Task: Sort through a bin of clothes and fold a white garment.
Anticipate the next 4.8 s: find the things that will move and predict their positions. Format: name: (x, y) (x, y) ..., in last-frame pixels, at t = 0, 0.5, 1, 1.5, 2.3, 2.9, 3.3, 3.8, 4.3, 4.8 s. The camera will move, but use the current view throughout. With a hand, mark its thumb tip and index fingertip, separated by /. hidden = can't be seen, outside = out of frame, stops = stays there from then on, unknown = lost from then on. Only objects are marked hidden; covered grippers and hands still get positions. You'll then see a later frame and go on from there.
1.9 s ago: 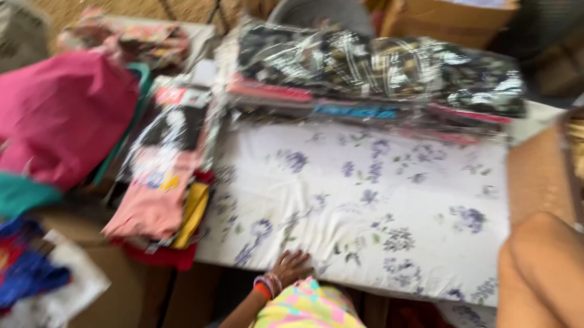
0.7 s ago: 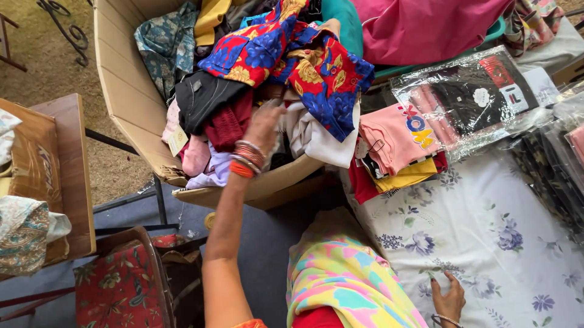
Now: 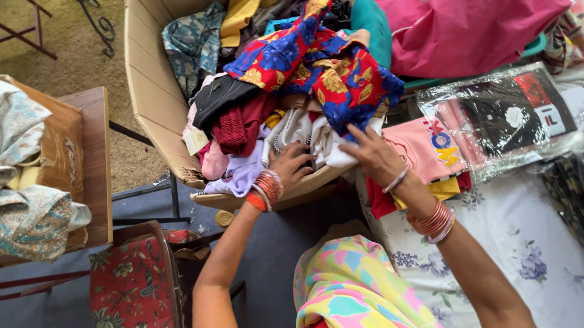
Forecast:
white shirt with black trim: (345, 146) (269, 107) (258, 101) (234, 64) (247, 51) (243, 59) (247, 64) (250, 66) (249, 62) (263, 74)
red and blue floral garment: (315, 68) (286, 38) (274, 37) (279, 19) stops
black garment: hidden (311, 149) (311, 149) (311, 149) (273, 75) (297, 108) (305, 97) (278, 89) (285, 100) (323, 171)
mustard yellow garment: hidden hidden hidden (327, 104) (327, 104) (327, 104) (322, 146) (305, 123) (295, 148) (324, 199)
beige knit garment: (356, 39) (341, 53) (328, 49) (312, 43) stops
left hand: (314, 174)/(315, 158) (307, 166)/(305, 141) (281, 144)/(282, 121) (267, 118)/(261, 103) (262, 106)/(254, 96) (266, 111)/(255, 101) (273, 109)/(262, 99) (273, 110)/(261, 99) (282, 113)/(275, 100) (316, 171)/(311, 154)
right hand: (363, 156)/(340, 140) (287, 83)/(273, 77) (324, 104)/(303, 71) (295, 149)/(318, 135) (308, 69)/(301, 64) (291, 191)/(296, 191) (358, 134)/(355, 137) (341, 104)/(326, 100) (347, 123)/(329, 117) (423, 248)/(409, 238)

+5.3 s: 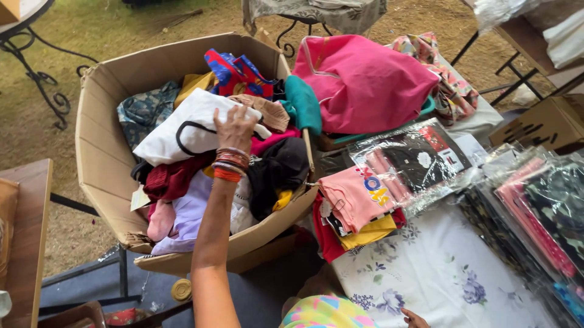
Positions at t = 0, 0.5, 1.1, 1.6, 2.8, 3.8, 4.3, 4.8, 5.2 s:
white shirt with black trim: (196, 128) (194, 104) (510, 295) outside outside outside outside outside outside
left hand: (245, 124)/(253, 116) (152, 71)/(118, 69) outside outside outside outside outside outside (392, 256)/(388, 254)
right hand: (407, 318)/(399, 304) (412, 312)/(404, 303) (426, 325)/(449, 316) outside outside outside unknown

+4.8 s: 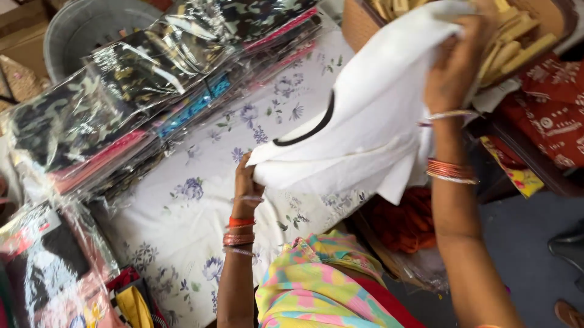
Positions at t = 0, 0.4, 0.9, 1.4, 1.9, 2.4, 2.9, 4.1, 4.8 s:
white shirt with black trim: (365, 128) (293, 153) (273, 171) (270, 168) (280, 191) (276, 189) (288, 193) (272, 188) (268, 182)
left hand: (258, 163)/(260, 154) (219, 233)/(220, 231) (228, 244)/(227, 247) (222, 254)/(212, 254) (250, 293)/(240, 284) (223, 248)/(208, 241) (269, 152)/(259, 142) (221, 182)/(210, 186) (202, 165)/(199, 175)
right hand: (448, 31)/(454, 19) (238, 103)/(233, 88) (320, 189)/(314, 165) (342, 165)/(341, 165) (360, 181)/(356, 178) (348, 186)/(331, 165) (337, 163)/(336, 158) (328, 148)/(328, 146) (316, 115)/(318, 111)

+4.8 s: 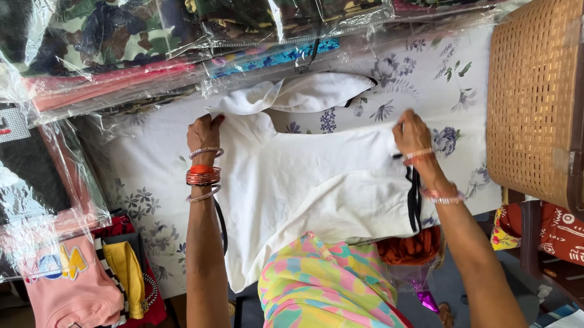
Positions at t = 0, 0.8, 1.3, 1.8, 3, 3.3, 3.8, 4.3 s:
white shirt with black trim: (306, 182) (299, 155) (305, 153) (337, 187) (296, 159) (304, 168) (321, 187) (308, 177)
left hand: (223, 117)/(213, 127) (270, 182)/(251, 163) (300, 212)/(300, 203) (330, 231)/(302, 203) (239, 254)/(212, 255) (248, 266)/(220, 266) (244, 284)/(227, 276) (237, 279)/(224, 277)
right hand: (398, 124)/(403, 121) (363, 140)/(365, 123) (360, 201)/(366, 185) (345, 263)/(342, 259) (396, 168)/(390, 156) (417, 196)/(416, 194) (454, 225)/(435, 219) (432, 228)/(410, 215)

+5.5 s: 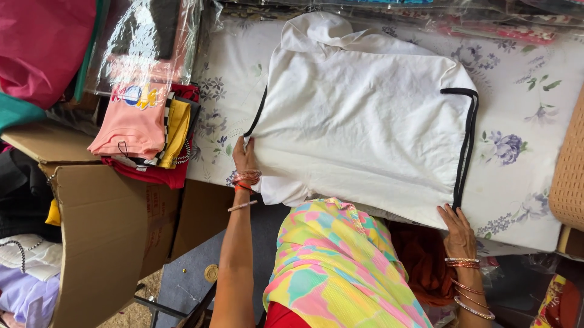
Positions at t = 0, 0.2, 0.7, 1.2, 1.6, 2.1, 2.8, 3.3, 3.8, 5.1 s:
white shirt with black trim: (360, 128) (359, 126) (365, 127) (369, 127) (365, 127) (375, 126) (368, 124) (371, 119) (368, 120) (364, 125)
left hand: (255, 139)/(253, 137) (253, 145)/(250, 143) (261, 149)/(250, 138) (347, 191)/(358, 175) (303, 164)/(297, 146) (318, 140)/(313, 118) (324, 91)/(319, 72) (370, 40)/(373, 30) (373, 35)/(368, 35) (345, 86)/(350, 69)
right hand: (457, 233)/(440, 206) (456, 232)/(440, 205) (460, 239)/(447, 212) (382, 195)/(393, 174) (433, 188)/(457, 175) (447, 160)/(471, 144) (449, 106)/(467, 87) (490, 62)/(495, 55) (471, 73)/(476, 68) (471, 71)/(492, 60)

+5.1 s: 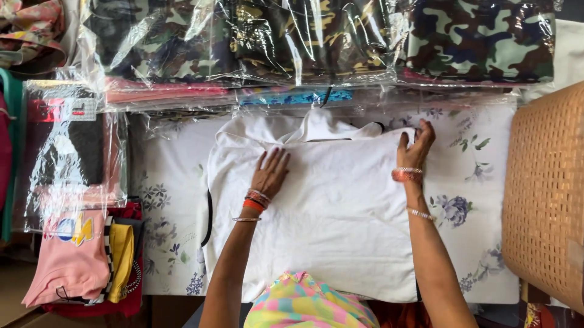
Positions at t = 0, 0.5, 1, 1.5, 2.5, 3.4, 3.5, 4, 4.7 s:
left hand: (285, 169)/(285, 152) (217, 136)/(215, 133) (219, 152)/(208, 139) (218, 145)/(208, 143) (213, 163)/(205, 165) (271, 189)/(246, 170) (270, 184)/(244, 167) (262, 155)/(251, 144) (304, 191)/(292, 169)
right hand: (402, 135)/(419, 124) (381, 159)/(391, 138) (381, 152)/(391, 130) (382, 152)/(392, 130) (384, 150)/(394, 130) (387, 149)/(397, 128) (383, 152)/(393, 131) (380, 159)/(396, 140) (318, 199)/(332, 174)

